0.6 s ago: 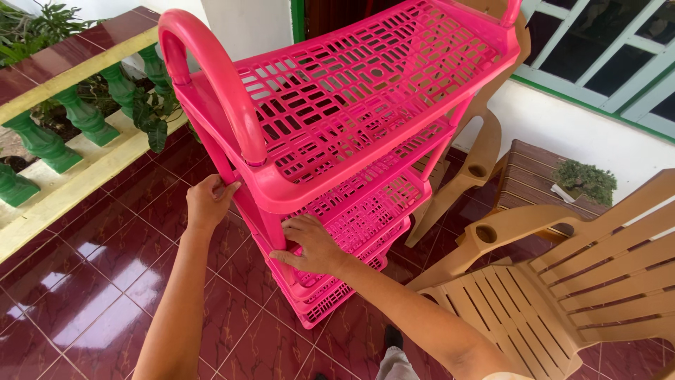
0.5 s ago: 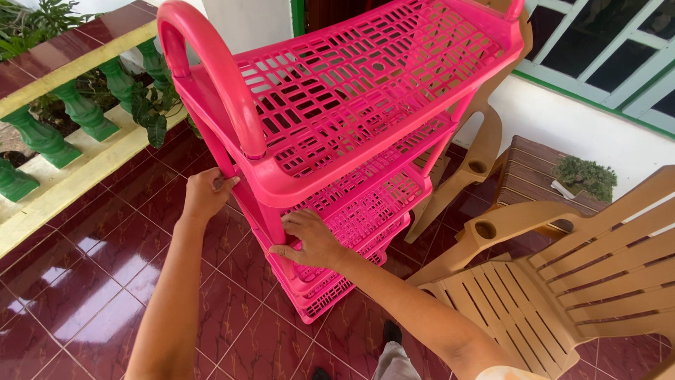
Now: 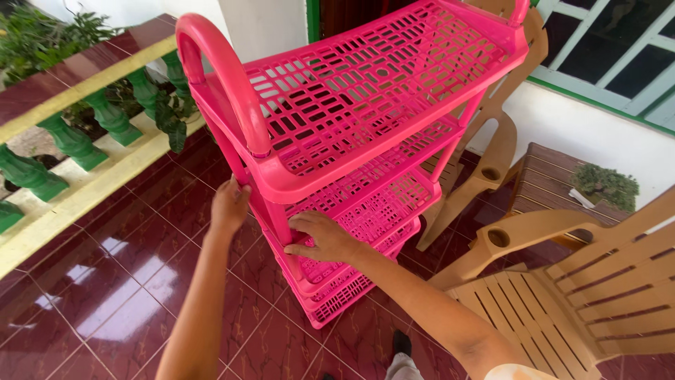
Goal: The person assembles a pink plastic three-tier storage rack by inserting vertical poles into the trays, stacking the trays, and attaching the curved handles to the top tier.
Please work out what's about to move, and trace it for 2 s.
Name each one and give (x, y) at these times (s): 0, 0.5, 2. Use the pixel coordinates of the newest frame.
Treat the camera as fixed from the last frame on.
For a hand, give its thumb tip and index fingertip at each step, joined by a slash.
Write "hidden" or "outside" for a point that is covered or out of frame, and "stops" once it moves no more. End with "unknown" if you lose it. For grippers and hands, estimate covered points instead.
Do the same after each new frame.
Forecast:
pink plastic storage rack: (351, 156) (385, 142) (387, 137)
left hand: (251, 189)/(235, 176) (327, 172)/(287, 148) (367, 131)/(355, 114)
right hand: (287, 252)/(289, 227) (434, 119)/(455, 91) (429, 99)/(426, 82)

